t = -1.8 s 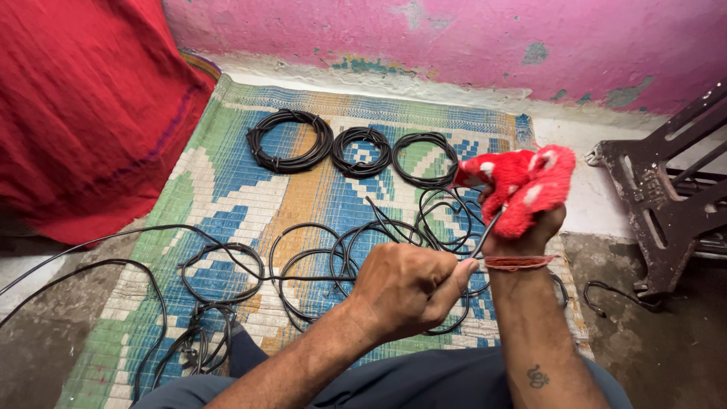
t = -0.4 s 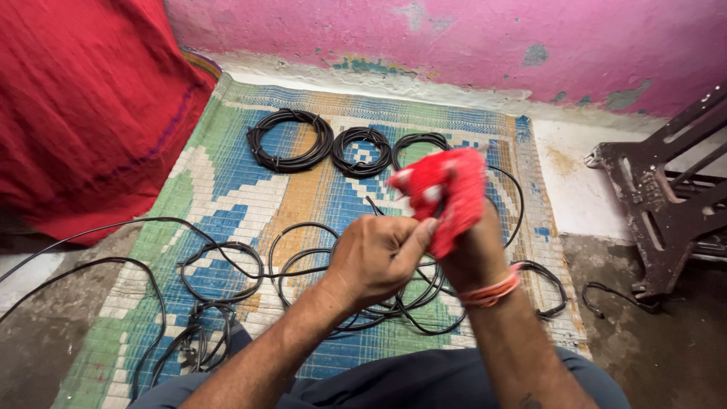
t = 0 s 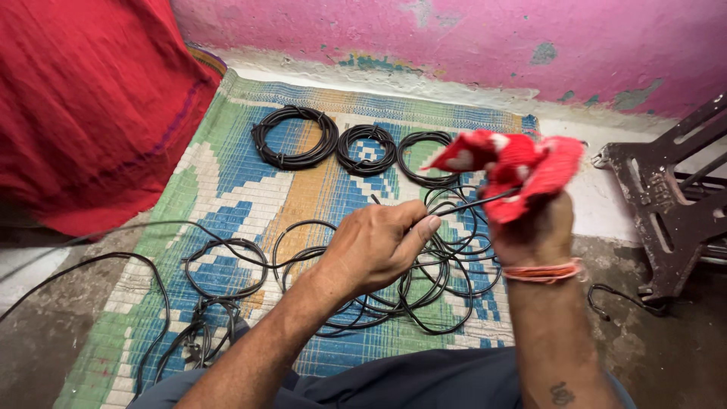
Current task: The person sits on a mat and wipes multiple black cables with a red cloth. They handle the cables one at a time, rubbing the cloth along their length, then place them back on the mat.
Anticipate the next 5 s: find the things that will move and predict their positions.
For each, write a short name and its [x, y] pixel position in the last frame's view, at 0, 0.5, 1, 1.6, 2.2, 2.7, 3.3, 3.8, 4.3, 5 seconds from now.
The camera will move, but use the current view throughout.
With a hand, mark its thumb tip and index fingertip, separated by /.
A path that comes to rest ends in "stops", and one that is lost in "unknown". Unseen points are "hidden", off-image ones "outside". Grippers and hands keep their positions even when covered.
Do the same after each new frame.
red cloth with white spots: [520, 168] [487, 171] [487, 179] [416, 194] [450, 181] [483, 189] [469, 187] [561, 168] [571, 156] [603, 166]
long black cable: [460, 207] [442, 203] [455, 225] [400, 221] [422, 219] [452, 214] [434, 211] [459, 214] [445, 210] [455, 198]
left hand: [433, 223]/[407, 238] [420, 215]/[392, 236] [450, 230]/[404, 266] [432, 220]/[404, 245] [435, 220]/[410, 248] [439, 223]/[416, 254] [431, 219]/[415, 240] [428, 221]/[406, 238] [415, 221]/[392, 229] [408, 211]/[386, 221]
right hand: [527, 145]/[496, 134] [526, 157]/[483, 149] [536, 164]/[498, 163] [453, 187]/[419, 182] [494, 165]/[454, 150] [498, 171]/[477, 166] [498, 171]/[449, 161] [565, 163]/[559, 144] [602, 148]/[541, 133] [667, 165]/[613, 134]

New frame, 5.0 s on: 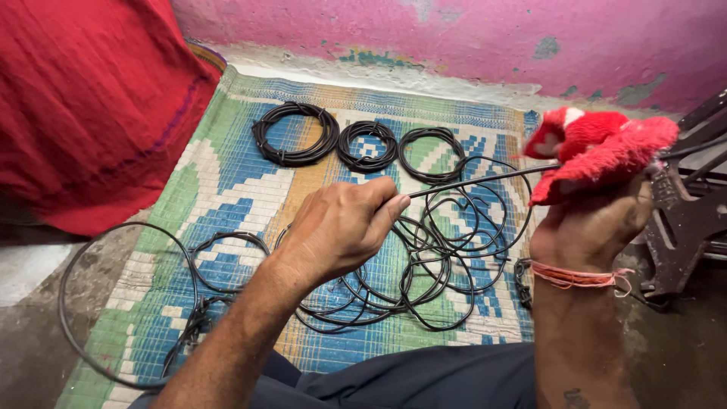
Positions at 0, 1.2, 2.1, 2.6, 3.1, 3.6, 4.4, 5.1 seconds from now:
red cloth with white spots: [596, 150] [543, 140] [407, 194] [436, 175] [479, 161] [575, 145] [417, 185] [426, 178]
long black cable: [449, 186] [460, 183] [503, 149] [532, 160] [545, 145] [496, 170] [570, 107] [556, 110]
left hand: [402, 200]/[380, 211] [407, 208]/[384, 213] [405, 205]/[395, 203] [407, 204]/[396, 204] [414, 202]/[396, 211] [415, 197]/[396, 211] [406, 211]/[406, 208] [413, 206]/[404, 203]
right hand: [661, 147]/[607, 117] [555, 133]/[518, 115] [446, 174]/[401, 162] [476, 167]/[439, 154] [514, 132]/[471, 118] [597, 132]/[571, 113] [456, 174]/[430, 158] [455, 169]/[416, 156]

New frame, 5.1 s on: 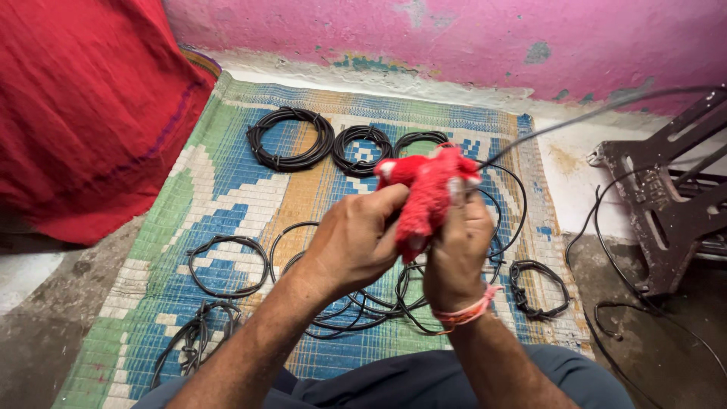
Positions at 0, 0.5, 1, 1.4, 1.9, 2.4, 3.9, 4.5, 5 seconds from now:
red cloth with white spots: [429, 191] [460, 184] [478, 179] [457, 186] [419, 183] [382, 223] [391, 313] stops
long black cable: [557, 126] [585, 125] [608, 93] [605, 63] [594, 56] [587, 25] [581, 228] [592, 291] [595, 241]
left hand: [415, 217]/[407, 214] [422, 211]/[444, 220] [431, 215]/[439, 249] [439, 221]/[435, 255] [402, 196]/[404, 230] [372, 162]/[383, 195] [403, 196]/[394, 221] [394, 184]/[394, 179] [375, 184]/[385, 205]
right hand: [458, 182]/[419, 168] [492, 172]/[456, 161] [502, 179]/[477, 163] [484, 175]/[444, 167] [436, 191]/[420, 195] [385, 221]/[398, 240] [429, 188]/[436, 182] [437, 177]/[437, 165] [419, 200]/[412, 187]

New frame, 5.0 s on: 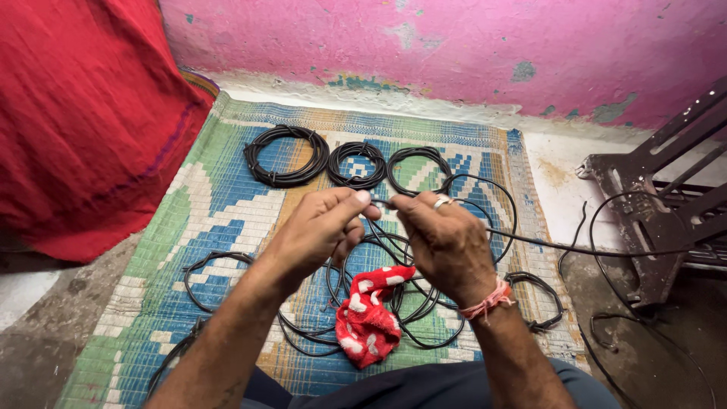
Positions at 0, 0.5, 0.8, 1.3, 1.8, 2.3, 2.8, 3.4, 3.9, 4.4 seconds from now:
long black cable: [568, 249] [560, 285] [390, 186] [547, 263] [576, 311] [599, 303] [584, 311] [578, 312] [546, 303] [513, 287]
left hand: [360, 199]/[371, 219] [368, 192]/[378, 219] [361, 189]/[377, 214] [347, 185]/[367, 207] [355, 193]/[364, 186] [390, 251]/[402, 240] [418, 267]/[422, 250] [394, 219]/[411, 237] [344, 193]/[372, 207] [305, 176]/[327, 200]
right hand: [403, 214]/[397, 201] [396, 202]/[400, 204] [403, 196]/[397, 198] [418, 192]/[428, 212] [440, 191]/[431, 211] [468, 180]/[461, 200] [457, 184]/[443, 199] [408, 201]/[385, 185] [357, 246]/[382, 174] [351, 240]/[357, 244]

